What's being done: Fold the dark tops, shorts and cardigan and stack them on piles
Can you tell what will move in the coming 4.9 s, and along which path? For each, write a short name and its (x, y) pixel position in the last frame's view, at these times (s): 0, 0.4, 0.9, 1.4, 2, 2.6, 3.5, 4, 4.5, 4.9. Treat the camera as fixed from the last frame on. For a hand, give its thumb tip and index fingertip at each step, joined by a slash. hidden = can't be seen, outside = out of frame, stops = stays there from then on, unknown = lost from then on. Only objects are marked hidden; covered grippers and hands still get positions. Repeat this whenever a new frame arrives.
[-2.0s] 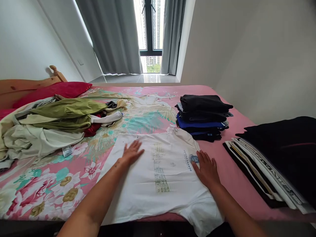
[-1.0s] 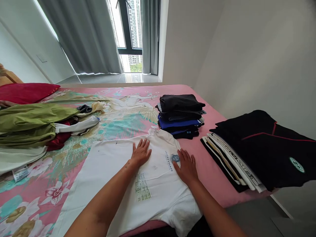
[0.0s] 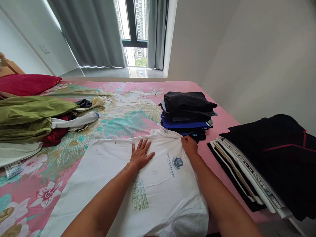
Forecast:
white printed T-shirt: (139, 182) (139, 181) (140, 182) (140, 182) (140, 182) (140, 182) (139, 188) (140, 185) (140, 191) (141, 200)
right hand: (183, 137)/(183, 140) (174, 137)/(174, 133) (162, 153)/(162, 145) (172, 167)/(175, 154) (182, 173)/(186, 160) (179, 176)/(185, 163) outside outside outside outside

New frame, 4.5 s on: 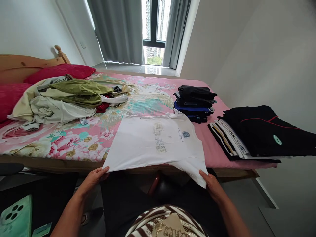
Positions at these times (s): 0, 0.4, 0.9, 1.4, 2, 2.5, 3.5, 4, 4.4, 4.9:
white printed T-shirt: (158, 142) (159, 146) (156, 134) stops
left hand: (110, 168)/(109, 170) (110, 175)/(108, 181) (112, 140)/(110, 147) (114, 148)/(110, 151) (120, 140)/(123, 135) (121, 137)/(120, 137) (118, 140)/(116, 142) (139, 139)/(137, 135) (173, 133)/(171, 133) (178, 141)/(181, 138)
right hand: (199, 171)/(194, 171) (202, 175)/(198, 176) (195, 133)/(193, 135) (200, 148)/(201, 149) (198, 150)/(202, 153) (199, 148)/(201, 152) (199, 148)/(201, 151) (198, 147)/(202, 152) (201, 144)/(203, 151) (202, 145)/(201, 149)

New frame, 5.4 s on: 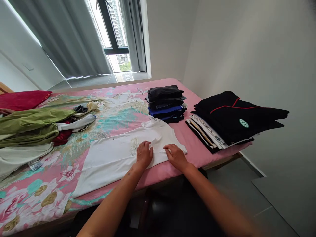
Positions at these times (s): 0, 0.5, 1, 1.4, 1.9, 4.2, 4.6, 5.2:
left hand: (152, 148)/(151, 143) (149, 149)/(150, 148) (147, 147)/(148, 146) (146, 147)/(147, 144) (156, 158)/(155, 148) (79, 188)/(75, 194) (78, 194)/(73, 202) (108, 185)/(108, 173)
right hand: (168, 149)/(165, 148) (164, 144)/(162, 139) (163, 135)/(163, 135) (162, 135)/(161, 132) (169, 156)/(172, 145) (176, 151)/(182, 153) (181, 153)/(186, 157) (155, 161)/(154, 156)

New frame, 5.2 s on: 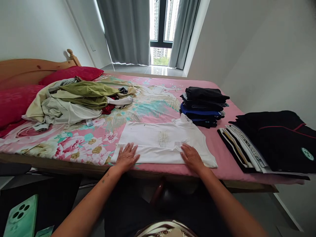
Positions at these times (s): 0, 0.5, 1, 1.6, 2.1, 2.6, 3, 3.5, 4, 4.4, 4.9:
white printed T-shirt: (163, 144) (163, 144) (163, 144) (161, 144) (161, 148) (160, 147) (160, 146) (160, 148) (159, 150) (157, 148) (161, 146)
left hand: (138, 155)/(138, 147) (139, 148)/(135, 139) (146, 138)/(146, 132) (138, 132)/(135, 126) (139, 133)/(136, 126) (130, 125)/(133, 122) (128, 126)/(131, 125) (121, 139)/(125, 140) (118, 146)/(123, 142) (168, 153)/(170, 142) (180, 144)/(183, 140)
right hand: (182, 152)/(181, 148) (180, 145)/(182, 138) (173, 139)/(172, 133) (183, 122)/(183, 119) (184, 121)/(185, 119) (185, 121)/(186, 119) (185, 120)/(186, 119) (197, 137)/(197, 137) (195, 147)/(193, 145) (197, 148)/(195, 145) (200, 141)/(198, 140)

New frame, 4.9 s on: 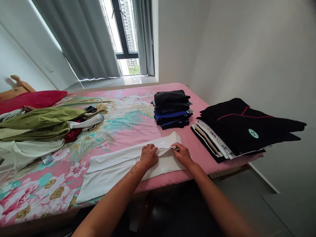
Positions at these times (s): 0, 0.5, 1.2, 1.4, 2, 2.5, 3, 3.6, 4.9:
left hand: (156, 156)/(159, 150) (163, 140)/(166, 145) (171, 157)/(174, 150) (171, 159)/(175, 151) (171, 159)/(175, 151) (172, 161)/(175, 153) (138, 159)/(138, 152) (80, 188)/(86, 179) (77, 189)/(82, 182)
right hand: (173, 149)/(171, 147) (171, 153)/(168, 152) (175, 144)/(174, 135) (183, 137)/(182, 133) (177, 137)/(175, 134) (169, 141)/(170, 135) (163, 153)/(164, 145) (161, 153)/(163, 146) (95, 187)/(93, 177)

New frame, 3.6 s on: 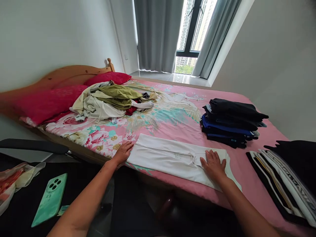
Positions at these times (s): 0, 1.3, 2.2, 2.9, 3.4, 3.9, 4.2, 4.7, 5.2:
left hand: (132, 148)/(135, 144) (130, 148)/(132, 145) (144, 150)/(148, 147) (141, 150)/(138, 150) (137, 151)/(135, 154) (139, 152)/(136, 154) (138, 153)/(137, 155) (136, 153)/(135, 154) (145, 158)/(151, 154)
right hand: (202, 157)/(205, 151) (143, 153)/(143, 146) (180, 167)/(176, 164) (170, 159)/(172, 159) (180, 168)/(184, 165) (180, 167)/(183, 165) (172, 165)/(175, 163) (169, 159)/(170, 159) (166, 165)/(163, 160)

